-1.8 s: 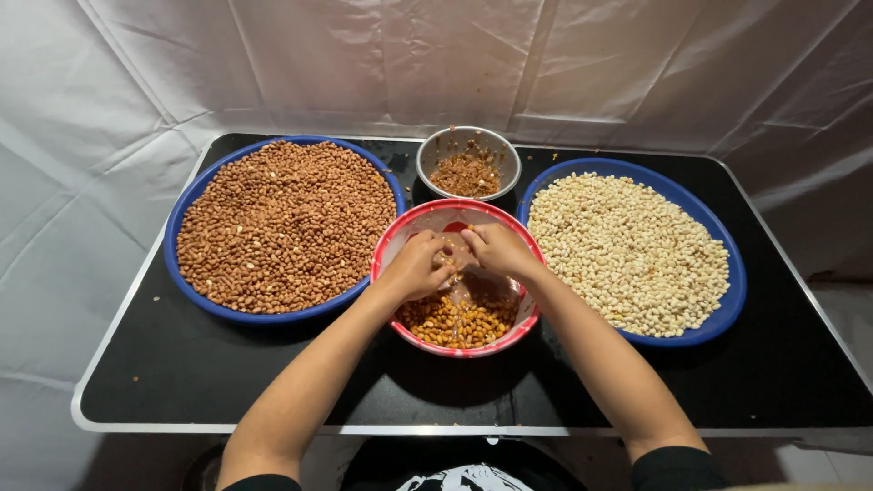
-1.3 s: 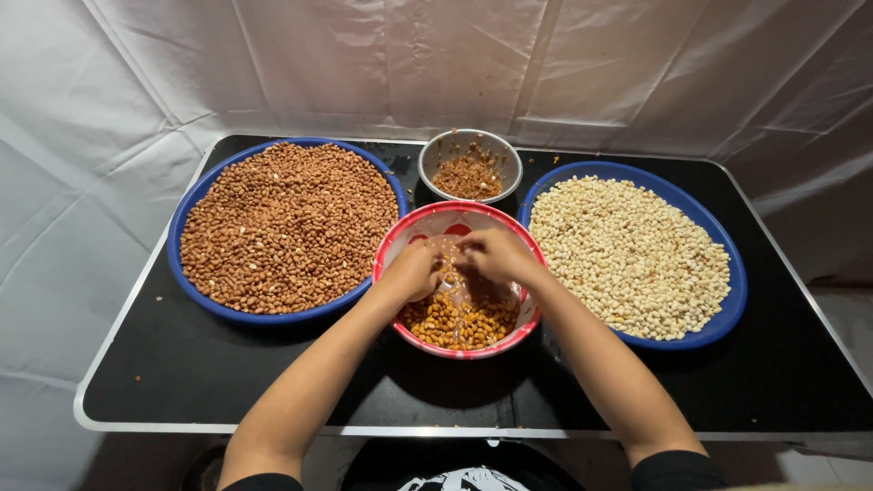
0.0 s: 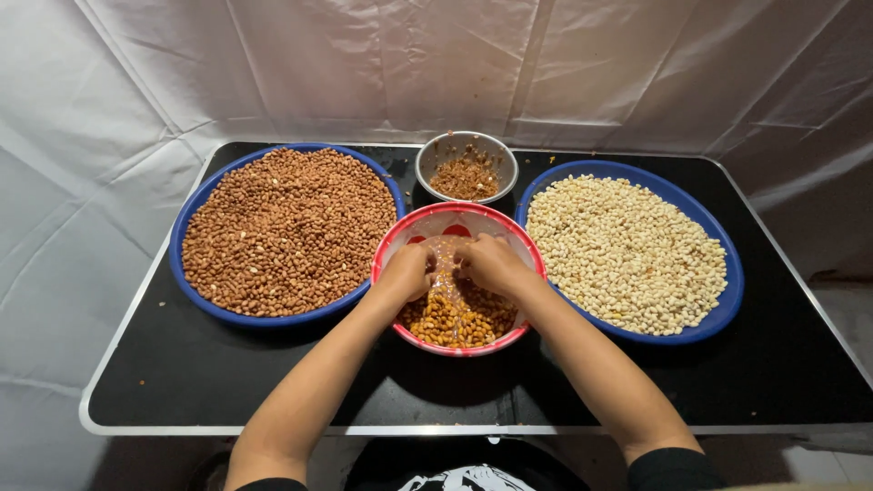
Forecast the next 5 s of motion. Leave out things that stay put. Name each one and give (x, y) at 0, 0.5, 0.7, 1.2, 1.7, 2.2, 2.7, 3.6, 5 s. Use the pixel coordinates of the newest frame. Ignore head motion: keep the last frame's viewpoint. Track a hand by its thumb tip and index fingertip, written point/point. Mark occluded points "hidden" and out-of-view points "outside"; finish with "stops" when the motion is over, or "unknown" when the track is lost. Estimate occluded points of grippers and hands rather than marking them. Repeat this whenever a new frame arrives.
left hand: (433, 280)/(433, 269) (444, 273)/(444, 262) (444, 261)/(447, 252) (453, 252)/(457, 244) (457, 256)/(461, 254) (457, 255)/(458, 257) (452, 253)/(456, 248) (451, 246)/(452, 244) (426, 288)/(422, 279)
right hand: (461, 272)/(452, 259) (443, 250)/(455, 261) (453, 236)/(457, 261) (454, 253)/(449, 253) (457, 248)/(453, 252) (457, 247)/(454, 255) (454, 249)/(452, 257) (451, 249)/(443, 251) (456, 292)/(455, 285)

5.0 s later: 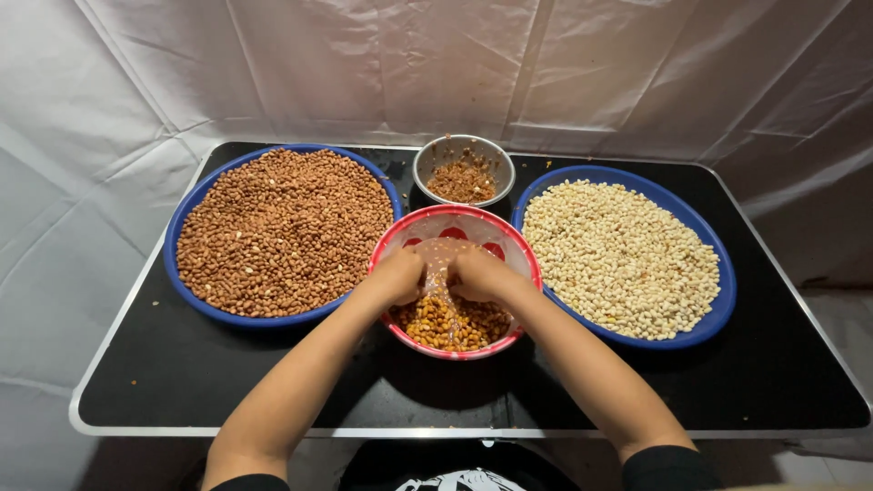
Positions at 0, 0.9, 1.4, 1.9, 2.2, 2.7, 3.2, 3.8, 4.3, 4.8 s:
left hand: (422, 290)/(419, 280) (445, 250)/(452, 243) (459, 251)/(464, 246) (458, 252)/(456, 247) (455, 252)/(459, 245) (431, 262)/(427, 255) (441, 304)/(444, 300) (438, 278)/(430, 280) (446, 251)/(451, 266) (452, 252)/(452, 261)
right hand: (453, 293)/(452, 287) (464, 257)/(469, 268) (460, 250)/(458, 258) (461, 246)/(452, 237) (459, 249)/(455, 236) (478, 267)/(471, 252) (478, 315)/(480, 306) (473, 301)/(471, 281) (466, 269)/(462, 250) (450, 263)/(447, 251)

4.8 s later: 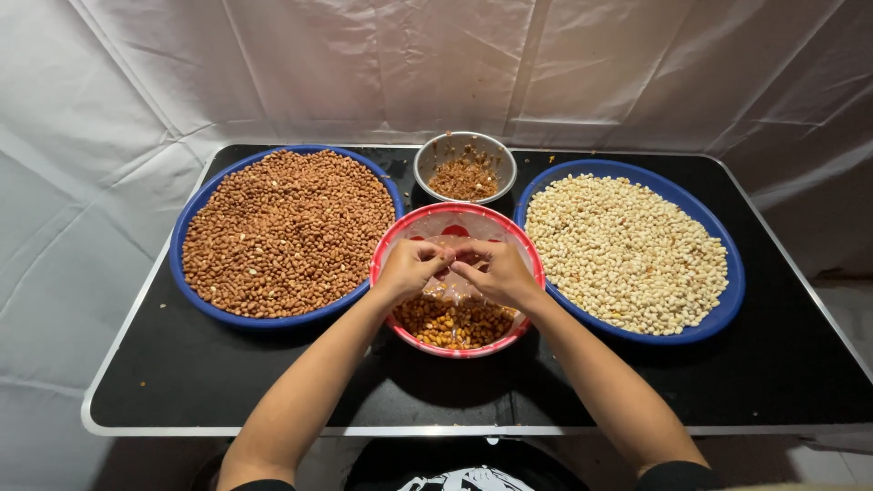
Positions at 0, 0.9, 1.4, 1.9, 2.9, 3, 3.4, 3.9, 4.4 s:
left hand: (452, 251)/(452, 260) (436, 311)/(435, 307) (443, 294)/(431, 291) (438, 290)/(434, 292) (428, 220)/(437, 263) (439, 230)/(455, 252) (454, 252)/(461, 245) (463, 258)/(467, 254) (466, 266)/(465, 263)
right hand: (450, 263)/(446, 250) (485, 318)/(484, 307) (463, 311)/(454, 298) (460, 306)/(455, 286) (456, 267)/(454, 248) (454, 262)/(452, 247) (456, 255)/(454, 248) (463, 253)/(457, 241) (466, 256)/(464, 250)

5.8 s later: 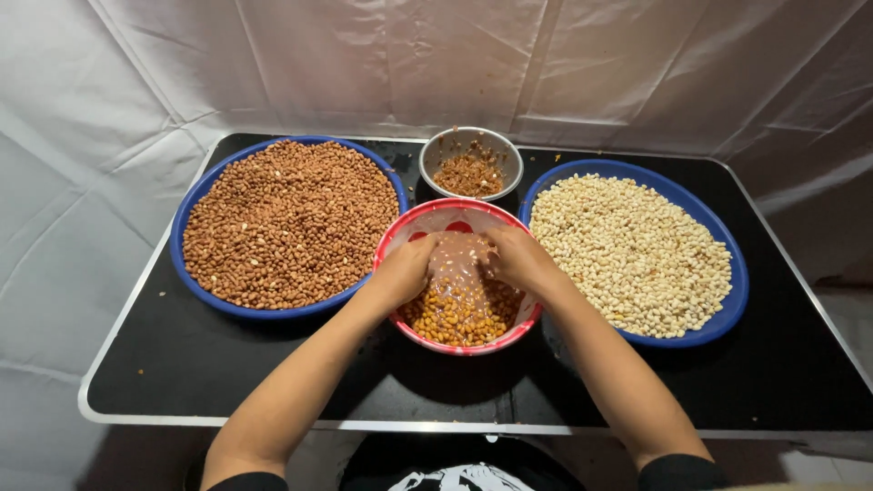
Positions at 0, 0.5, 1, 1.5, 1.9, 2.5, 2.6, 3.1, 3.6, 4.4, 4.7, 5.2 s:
left hand: (427, 271)/(440, 241) (426, 279)/(427, 258) (429, 278)/(426, 262) (424, 262)/(433, 253) (423, 273)/(429, 254) (418, 279)/(425, 256) (418, 279)/(425, 257) (421, 278)/(426, 255) (454, 301)/(446, 278) (441, 274)/(437, 263) (453, 268)/(442, 263) (452, 269)/(450, 261)
right hand: (491, 260)/(480, 244) (481, 264)/(474, 254) (491, 239)/(483, 228) (535, 244)/(527, 223) (453, 262)/(448, 259) (466, 262)/(475, 256) (468, 263)/(476, 256) (489, 235)/(488, 240) (535, 247)/(531, 231) (460, 303)/(462, 291) (453, 287)/(457, 266) (464, 267)/(459, 254)

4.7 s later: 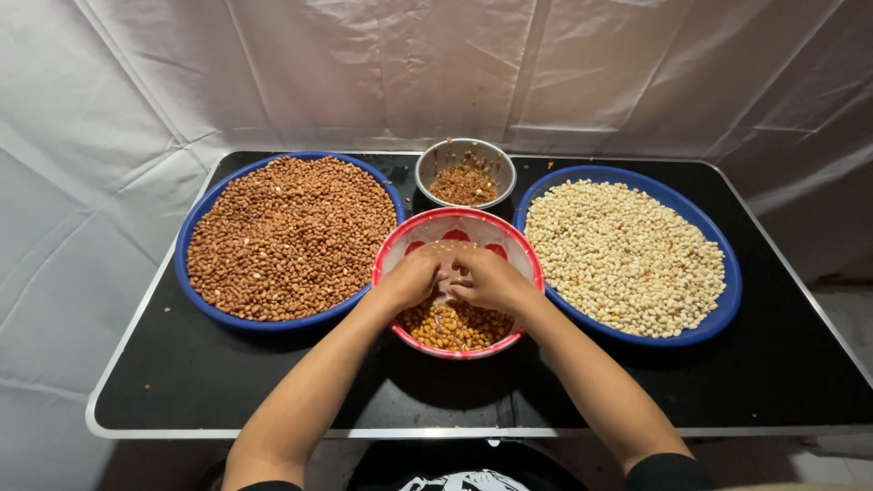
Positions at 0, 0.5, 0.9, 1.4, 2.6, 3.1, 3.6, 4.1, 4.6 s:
handful of soaked peanuts: (447, 277) (451, 267) (449, 262) (449, 260) (453, 256) stops
left hand: (450, 274)/(439, 269) (449, 276)/(448, 268) (462, 263)/(459, 259) (451, 261)/(452, 263) (451, 259)/(453, 249) stops
right hand: (451, 292)/(454, 272) (462, 273)/(456, 261) (451, 264)/(449, 257) (452, 261)/(447, 252) (454, 254)/(452, 244) (455, 256)/(453, 244) (453, 256)/(450, 238) (453, 255)/(454, 249) (452, 256)/(456, 236)

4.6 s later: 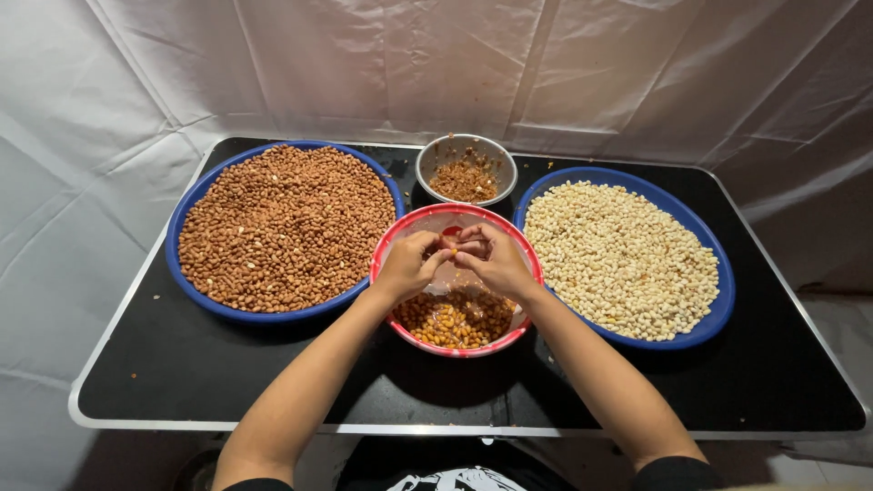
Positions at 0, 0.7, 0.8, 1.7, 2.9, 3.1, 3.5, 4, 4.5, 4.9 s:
left hand: (452, 253)/(449, 250) (452, 253)/(451, 246) (449, 251)/(448, 248) (449, 248)/(452, 241) (453, 252)/(452, 244) (449, 255)/(449, 252) (436, 278)/(419, 269) (427, 316)/(434, 295) (436, 299)/(440, 277) (441, 289)/(435, 281)
right hand: (453, 254)/(458, 233) (453, 250)/(453, 245) (452, 249)/(453, 245) (455, 244)/(453, 237) (456, 245)/(456, 238) (454, 250)/(458, 248) (611, 242)/(614, 226) (483, 304)/(477, 286) (478, 294)/(474, 289) (470, 274)/(484, 280)

